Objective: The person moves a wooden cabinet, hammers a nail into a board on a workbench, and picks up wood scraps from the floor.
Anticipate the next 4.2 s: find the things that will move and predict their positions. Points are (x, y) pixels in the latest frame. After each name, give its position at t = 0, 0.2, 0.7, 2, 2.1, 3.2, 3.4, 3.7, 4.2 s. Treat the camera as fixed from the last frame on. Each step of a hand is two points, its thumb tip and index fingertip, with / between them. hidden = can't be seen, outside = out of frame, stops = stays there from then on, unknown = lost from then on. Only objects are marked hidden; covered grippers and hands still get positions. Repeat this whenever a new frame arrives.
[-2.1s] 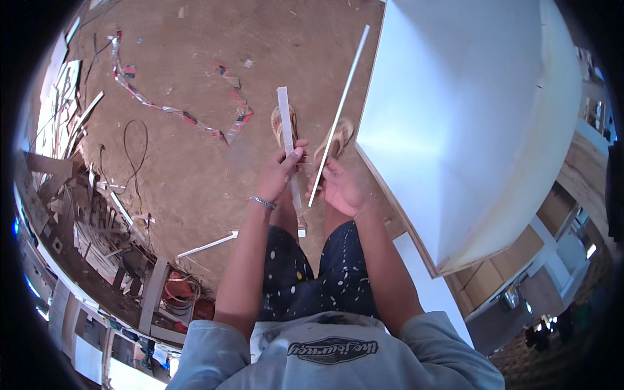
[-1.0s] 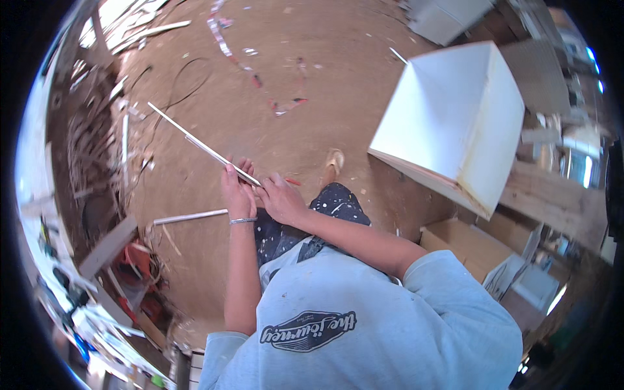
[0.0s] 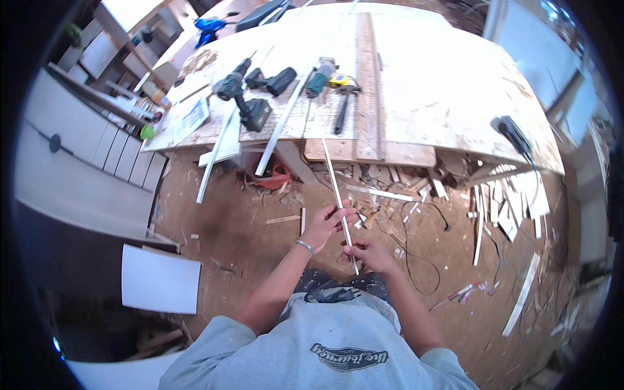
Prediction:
long thin white wood strip: (339, 203) (309, 162) (297, 109) hidden hidden hidden hidden hidden hidden
shorter pale wood strip: (343, 220) (314, 179) (293, 113) hidden hidden hidden hidden hidden hidden
left hand: (344, 210)/(347, 204) (315, 175)/(319, 174) (298, 115)/(293, 117) (385, 118)/(383, 120) (426, 156)/(426, 156) (430, 367)/(424, 357) outside outside outside/(401, 389)
right hand: (344, 250)/(342, 249) (332, 216)/(331, 217) (397, 264)/(394, 268) (356, 315)/(357, 316) (367, 317)/(365, 317) (359, 357)/(355, 351) outside outside outside

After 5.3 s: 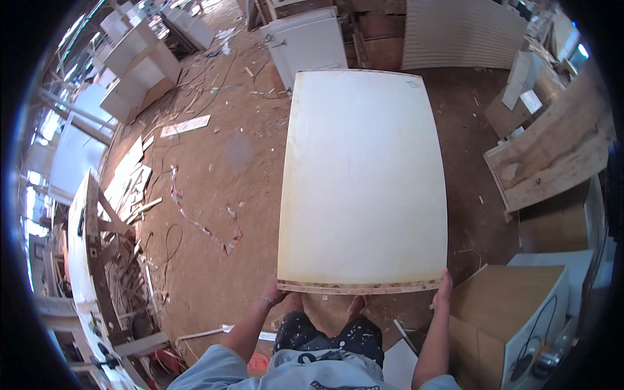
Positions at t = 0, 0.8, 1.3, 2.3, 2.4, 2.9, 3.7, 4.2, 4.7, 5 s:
white open wooden cabinet: (363, 183) (384, 175) (389, 146) (419, 107) (423, 110) (411, 106) (362, 103) (333, 114) (316, 129) (308, 133)
left hand: (292, 290)/(290, 280) (339, 301)/(331, 289) (346, 222)/(331, 206) (427, 106)/(404, 109) (437, 98)/(416, 104) (426, 29)/(410, 40) (284, 106)/(276, 120) (234, 159)/(243, 163) (231, 166)/(240, 178) (243, 173)/(256, 182)
right hand: (446, 271)/(440, 269) (487, 230)/(481, 230) (497, 135)/(491, 136) (502, 48)/(500, 51) (502, 78)/(507, 75) (482, 172)/(484, 173) (469, 135)/(474, 127) (441, 135)/(449, 123) (421, 134)/(430, 122) (408, 129)/(414, 117)

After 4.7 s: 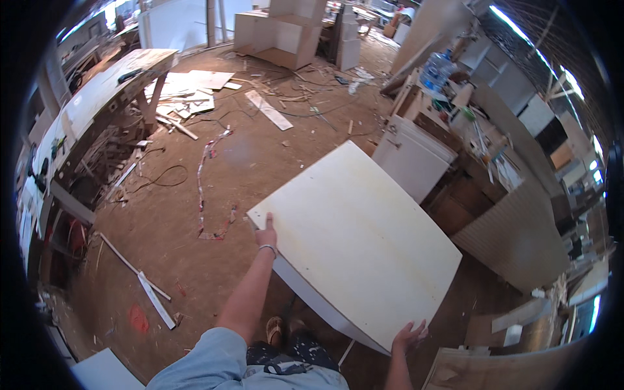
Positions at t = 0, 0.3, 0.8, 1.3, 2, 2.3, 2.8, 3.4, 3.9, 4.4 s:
long thin white wood strip: hidden hidden hidden hidden (50, 169) (45, 162) (40, 167) (62, 180) (113, 249) (249, 355)
left hand: (271, 213)/(267, 224) (274, 231)/(275, 243) (138, 301)/(137, 300) (121, 288)/(124, 290) (53, 218)/(55, 222) (42, 194)/(44, 198) (36, 166)/(40, 164) (55, 180)/(59, 179) (110, 242)/(119, 255) (243, 350)/(240, 352)
right hand: (412, 324)/(427, 322) (408, 312)/(421, 308) (262, 138)/(265, 136) (75, 200)/(78, 201) (53, 183)/(54, 186) (48, 170)/(47, 171) (43, 189)/(43, 195) (62, 239)/(64, 242) (103, 295)/(114, 301) (175, 381)/(184, 386)

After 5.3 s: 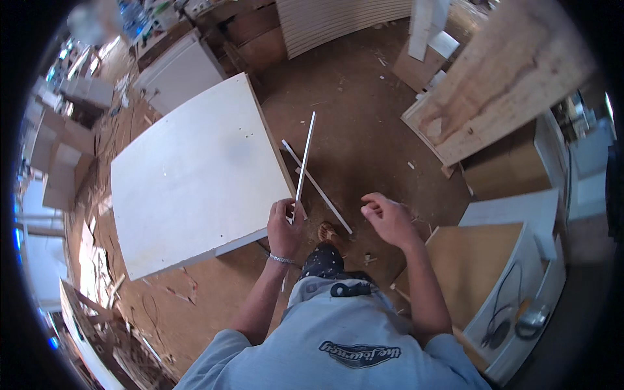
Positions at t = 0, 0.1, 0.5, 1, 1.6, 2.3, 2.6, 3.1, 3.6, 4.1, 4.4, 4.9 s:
long thin white wood strip: (298, 193) (299, 184) (278, 155) (276, 157) (275, 158) (275, 161) (273, 159) (274, 157) (276, 154) (276, 154) (275, 154) (298, 153)
left hand: (297, 203)/(292, 197) (301, 191)/(297, 186) (281, 164)/(275, 159) (283, 168)/(275, 166) (280, 166)/(274, 166) (280, 166)/(271, 168) (288, 220)/(281, 228) (296, 221)/(299, 224) (296, 213)/(302, 222) (296, 213)/(302, 222) (297, 211)/(304, 221) (305, 212)/(300, 225)
right hand: (365, 209)/(367, 200) (353, 203)/(353, 196) (296, 139)/(297, 142) (266, 142)/(275, 145) (284, 155)/(288, 161) (290, 171)/(275, 156) (283, 175)/(274, 156) (283, 175)/(276, 151) (285, 167)/(275, 152) (274, 154)/(273, 151) (271, 155)/(273, 150) (291, 149)/(291, 152)

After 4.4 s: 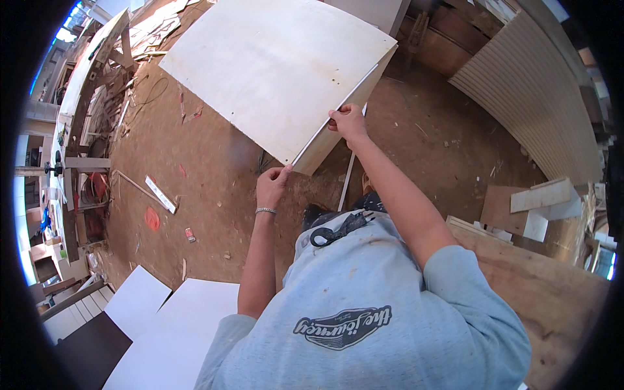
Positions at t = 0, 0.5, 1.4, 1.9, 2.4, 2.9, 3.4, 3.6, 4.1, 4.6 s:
long thin white wood strip: (333, 115) (348, 136) (327, 115) (327, 117) (333, 112) (333, 110) (335, 112) (334, 110) (325, 110) (325, 111)
left hand: (292, 166)/(289, 178) (296, 174)/(285, 175) (279, 158)/(276, 163) (283, 170)/(281, 170) (285, 171)/(282, 171) (284, 165)/(281, 168) (284, 168)/(280, 170) (280, 169)/(278, 170) (267, 177)/(266, 177) (268, 181)/(267, 183)
right hand: (331, 112)/(338, 111) (349, 127)/(347, 128) (327, 116)/(333, 117) (326, 109)/(336, 110) (328, 110)/(337, 110) (327, 109)/(336, 110) (329, 109)/(338, 110) (327, 107)/(335, 109) (330, 103)/(335, 117) (330, 104)/(332, 118)

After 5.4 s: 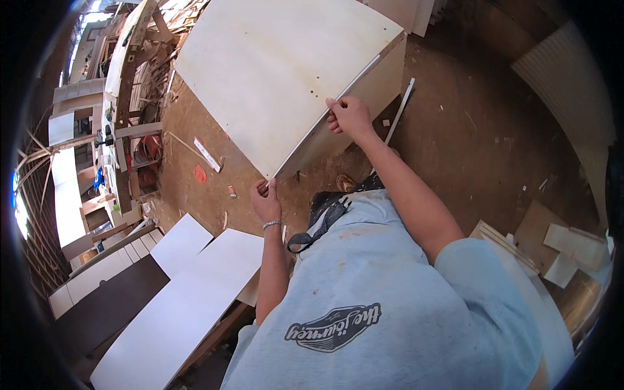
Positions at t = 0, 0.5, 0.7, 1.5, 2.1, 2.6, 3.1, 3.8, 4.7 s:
long thin white wood strip: (325, 114) (327, 117) (325, 134) (168, 157) (143, 117) (174, 67) (163, 62) hidden hidden
black-handled claw hammer: hidden hidden hidden hidden (111, 109) (111, 109) (111, 109) (108, 96) (120, 83)
left hand: (273, 179)/(264, 182) (276, 182)/(265, 180) (278, 187)/(270, 185) (191, 183)/(198, 184) (143, 133)/(149, 132) (130, 130)/(133, 129) (113, 109)/(112, 112) (104, 100)/(107, 97) (115, 101)/(113, 105)
right hand: (327, 99)/(332, 113) (336, 99)/(339, 106) (353, 109)/(352, 108) (180, 179)/(186, 173) (144, 123)/(147, 116) (185, 81)/(190, 78) (162, 76)/(166, 75) (103, 97)/(105, 100) (115, 85)/(116, 86)

